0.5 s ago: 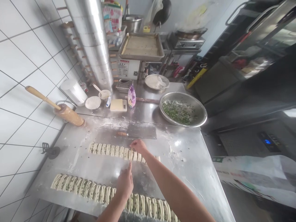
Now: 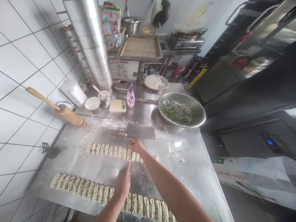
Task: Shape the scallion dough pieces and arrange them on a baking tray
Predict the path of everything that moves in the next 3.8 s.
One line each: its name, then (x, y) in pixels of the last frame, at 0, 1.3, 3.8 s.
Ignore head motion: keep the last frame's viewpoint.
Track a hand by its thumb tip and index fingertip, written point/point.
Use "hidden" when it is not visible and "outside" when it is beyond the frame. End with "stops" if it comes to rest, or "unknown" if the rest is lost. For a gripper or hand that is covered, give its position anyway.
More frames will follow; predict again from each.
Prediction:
wooden chopstick: (130, 157) (137, 158) (151, 163)
left hand: (128, 172)/(128, 160) (137, 178)/(137, 163) (153, 183)/(152, 168)
right hand: (128, 144)/(131, 146) (137, 147)/(139, 148) (151, 151)/(153, 153)

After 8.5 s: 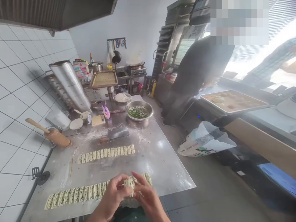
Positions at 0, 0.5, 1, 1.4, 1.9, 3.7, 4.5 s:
scallion dough piece: (129, 184) (131, 164) stops
scallion dough piece: (148, 179) (148, 179) (144, 180) (138, 180) (128, 190) (125, 165) (125, 165)
scallion dough piece: hidden (144, 176) (144, 176) (144, 176) hidden (144, 172) (128, 188)
left hand: (131, 186)/(130, 180) (132, 163)/(131, 161) (133, 164)/(133, 158) (135, 178)/(143, 168) (132, 189)/(135, 192) (127, 162)/(126, 159) (128, 179)/(133, 176)
right hand: (134, 189)/(130, 190) (151, 179)/(153, 183) unknown

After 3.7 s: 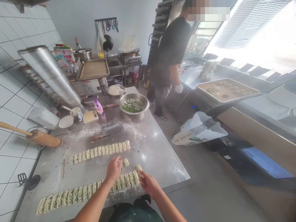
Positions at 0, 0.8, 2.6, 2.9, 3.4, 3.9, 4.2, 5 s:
scallion dough piece: (139, 171) (120, 201) (115, 164) stops
scallion dough piece: (136, 177) hidden hidden (124, 181) (117, 204) (116, 205) (113, 219) (110, 177)
left hand: (122, 161)/(121, 157) (118, 197)/(126, 190) (114, 161)/(114, 157) (119, 181)/(125, 170) (113, 200)/(120, 189) (122, 216)/(126, 214) (100, 213)/(109, 206) unknown
right hand: (137, 167)/(140, 174) outside unknown

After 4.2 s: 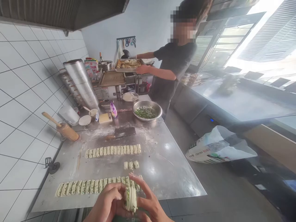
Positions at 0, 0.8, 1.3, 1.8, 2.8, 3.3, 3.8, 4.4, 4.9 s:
scallion dough piece: (131, 199) (123, 174) (121, 166) stops
scallion dough piece: (137, 184) (140, 178) (142, 175) (133, 183) (125, 188) (115, 165) stops
scallion dough piece: hidden (136, 178) (136, 178) (136, 178) (136, 178) hidden hidden (128, 190) (127, 191)

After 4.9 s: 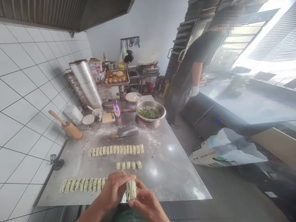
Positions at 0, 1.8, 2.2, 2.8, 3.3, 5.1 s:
scallion dough piece: (131, 190) (114, 165) stops
scallion dough piece: hidden (134, 181) (134, 179) (130, 188) (131, 189) (140, 173)
left hand: (130, 183)/(137, 180) (114, 163)/(114, 162) (112, 164)/(113, 163) (127, 185)/(136, 176) (135, 188)/(138, 191) (122, 175)/(122, 175)
right hand: (131, 202)/(128, 202) (135, 179)/(135, 183) (132, 178)/(134, 182) (131, 190)/(127, 192) (129, 197)/(127, 199) (132, 178)/(131, 181)

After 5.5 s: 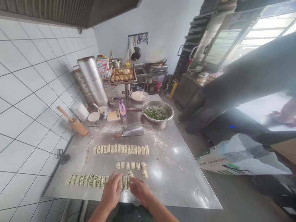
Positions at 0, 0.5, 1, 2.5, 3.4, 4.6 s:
scallion dough piece: (130, 176) (132, 197) (136, 195) (139, 174) stops
scallion dough piece: (125, 182) (125, 182) (125, 182) (129, 181) (130, 196) hidden
left hand: (120, 180)/(123, 174) (129, 194)/(137, 184) (143, 208)/(142, 212) (125, 175)/(125, 174) (130, 193)/(135, 192) unknown
right hand: (130, 175)/(131, 180) (132, 202)/(127, 208) (137, 200)/(133, 204) (129, 175)/(128, 179) (129, 211)/(125, 208) (134, 191)/(135, 197)

